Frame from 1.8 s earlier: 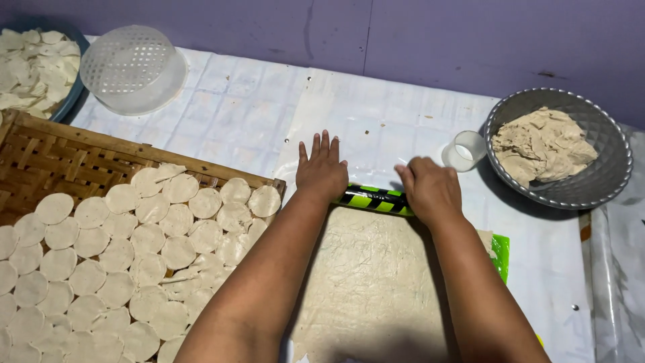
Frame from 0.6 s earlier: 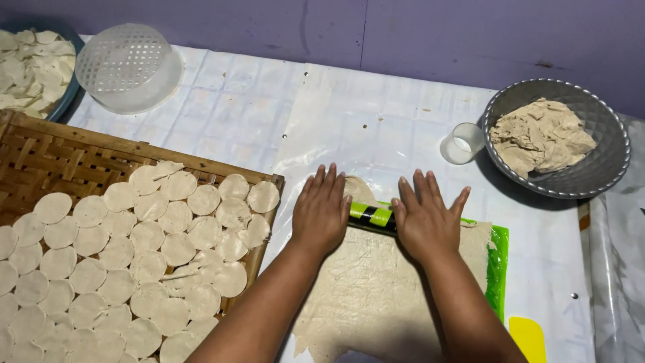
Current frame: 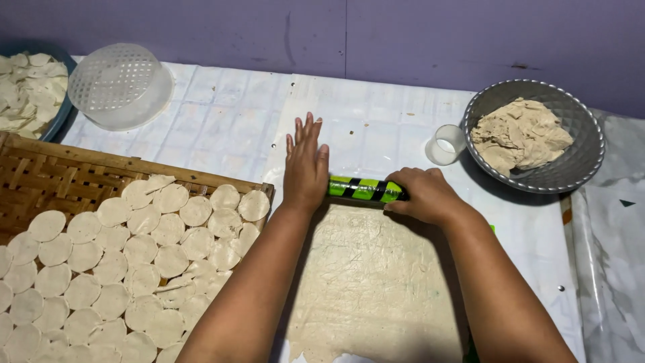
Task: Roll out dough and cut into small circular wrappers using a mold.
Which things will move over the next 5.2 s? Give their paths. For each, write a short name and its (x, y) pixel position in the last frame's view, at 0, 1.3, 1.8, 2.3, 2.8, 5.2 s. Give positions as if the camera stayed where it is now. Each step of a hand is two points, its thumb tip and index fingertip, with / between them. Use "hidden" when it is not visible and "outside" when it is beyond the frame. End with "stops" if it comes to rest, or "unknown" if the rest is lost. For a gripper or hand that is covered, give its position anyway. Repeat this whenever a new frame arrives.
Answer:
green and black striped rolling pin: (358, 190) (451, 197) (353, 293) (365, 330) (349, 334) (285, 210)
left hand: (326, 145)/(320, 121) (341, 197)/(333, 168) (325, 228)/(311, 196) (315, 306)/(309, 271) (308, 286)/(307, 250) (280, 268)/(284, 249)
right hand: (389, 210)/(387, 184) (472, 237)/(492, 213) (371, 282)/(383, 252) (362, 333)/(377, 292) (378, 304)/(387, 271) outside

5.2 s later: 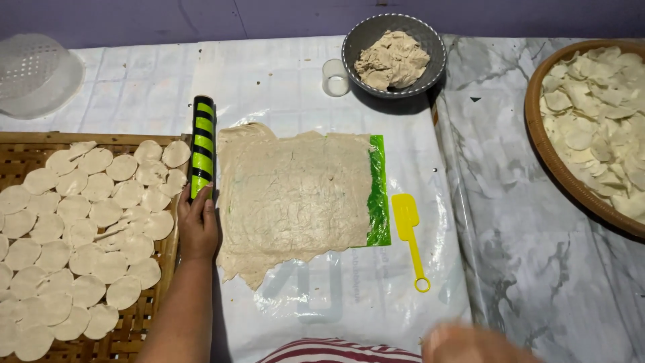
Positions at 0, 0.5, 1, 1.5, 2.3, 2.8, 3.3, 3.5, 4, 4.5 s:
yellow plastic spatula: (411, 238) (426, 218) (431, 84) (414, 79) (266, 136) (290, 137) (289, 141) (245, 186) (230, 178) (255, 102)
right hand: (451, 340)/(447, 317) (434, 234)/(436, 225) (438, 86)/(429, 85) (417, 77)/(407, 78) (260, 141)/(260, 135) (283, 141)/(285, 140) (291, 144)/(279, 150) (244, 197)/(246, 203) (228, 187)/(232, 190) (253, 106)/(251, 113)

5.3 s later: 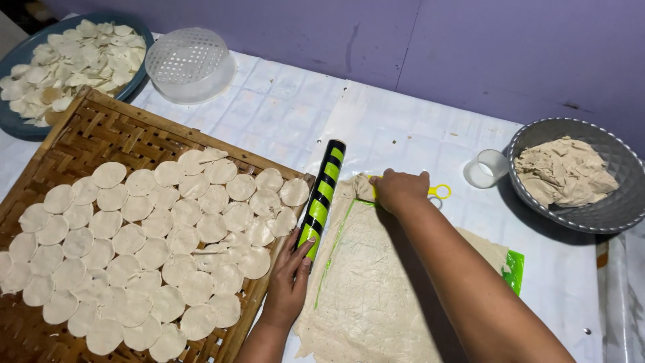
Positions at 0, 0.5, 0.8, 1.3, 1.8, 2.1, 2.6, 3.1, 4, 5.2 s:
green and black striped rolling pin: (321, 199) (323, 205) (325, 210) (329, 221) (337, 225) (337, 226) (339, 225) (334, 213) (335, 226) (335, 226)
yellow plastic spatula: (401, 188) (385, 224) (376, 341) outside outside outside outside outside outside (385, 352)
crumpled dough scrap: (361, 187) (342, 228) outside outside outside (545, 354) (503, 360) (503, 347) outside outside
left hand: (307, 259)/(313, 239) (304, 258)/(311, 239) (302, 259)/(311, 241) (316, 275)/(322, 256) (319, 312)/(323, 289) (322, 289)/(319, 263) (333, 291)/(334, 266) (320, 257)/(302, 226) (298, 321)/(301, 306) outside
right hand: (372, 178)/(389, 184) (342, 240)/(372, 227) outside/(367, 340) outside outside (528, 360)/(584, 358) outside/(518, 341) outside outside (377, 358)/(384, 353)

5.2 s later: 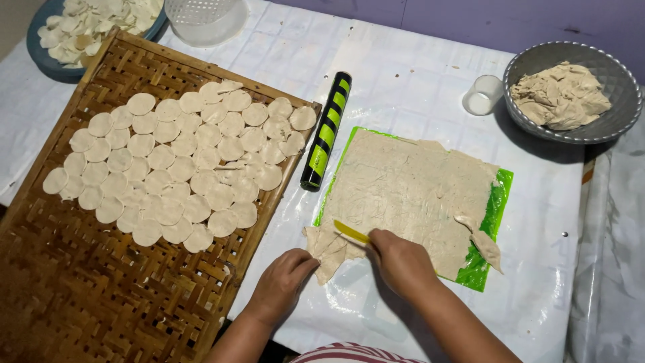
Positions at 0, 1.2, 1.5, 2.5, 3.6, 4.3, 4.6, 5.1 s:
green and black striped rolling pin: (326, 131) (326, 131) (326, 131) (332, 126) (375, 152) (487, 235) (491, 233) (484, 198)
yellow plastic spatula: (375, 243) (352, 266) (368, 281) (521, 310) (637, 344) outside stops
ragged dough strip: (329, 249) (324, 253) (334, 267) (486, 226) (486, 226) hidden hidden hidden
left hand: (308, 273)/(316, 260) (302, 259)/(309, 240) (315, 287)/(322, 260) (321, 181)/(310, 153) (349, 196)/(338, 173) (430, 238)/(447, 214) (441, 230)/(439, 198) (462, 152)/(456, 120)
right hand: (368, 247)/(375, 245) (340, 267)/(349, 266) (353, 284)/(358, 288) (532, 322)/(533, 305) (635, 352)/outside (523, 262)/(522, 238) (495, 243)/(523, 226) (520, 174)/(547, 159)

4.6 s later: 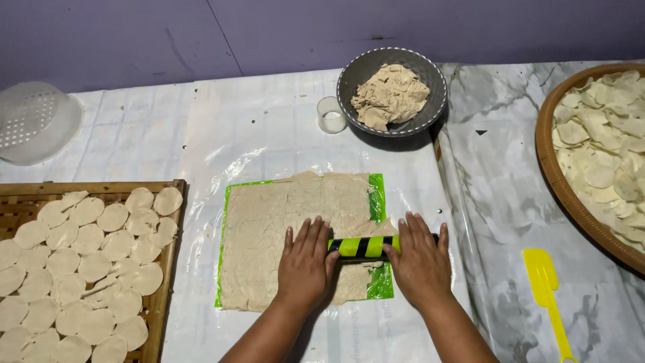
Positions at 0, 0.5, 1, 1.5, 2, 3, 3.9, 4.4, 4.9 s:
green and black striped rolling pin: (369, 247) (361, 212) (366, 243) (374, 243) (367, 279) (363, 226) (362, 209) (358, 178) (370, 164)
left hand: (338, 255)/(326, 225) (332, 175)/(318, 147) (335, 240)/(327, 211) (342, 209)/(331, 181) (339, 273)/(329, 240) (339, 210)/(330, 184) (332, 211)/(325, 184) (343, 155)/(333, 140) (310, 161)/(308, 138)
right hand: (387, 246)/(404, 220) (385, 176)/(402, 154) (392, 241)/(411, 212) (397, 199)/(404, 178) (391, 277)/(404, 244) (383, 218)/(409, 197) (369, 233)/(388, 204) (370, 176)/(392, 155) (399, 193)/(406, 169)

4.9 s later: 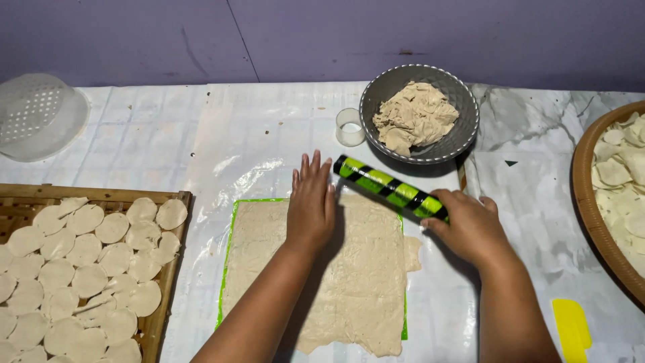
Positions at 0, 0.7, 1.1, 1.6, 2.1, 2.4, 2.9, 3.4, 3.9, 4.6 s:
green and black striped rolling pin: (393, 190) (391, 201) (407, 205) (358, 281) (353, 322) (346, 352) (330, 295) (333, 315) (320, 355) (288, 296)
left hand: (329, 182)/(328, 157) (396, 178)/(381, 161) (331, 192)/(326, 171) (330, 237)/(317, 202) (323, 321)/(315, 283) (300, 359)/(309, 325) (298, 289)/(292, 267) (304, 285)/(290, 249) (280, 359)/(282, 330) (262, 275)/(249, 248)
right hand: (422, 222)/(430, 195) (407, 221)/(425, 204) (431, 245)/(445, 222) (380, 246)/(391, 213) (377, 328)/(392, 286) outside/(383, 340) (364, 296)/(364, 264) (361, 292)/(367, 259) outside/(350, 341) (305, 276)/(313, 242)

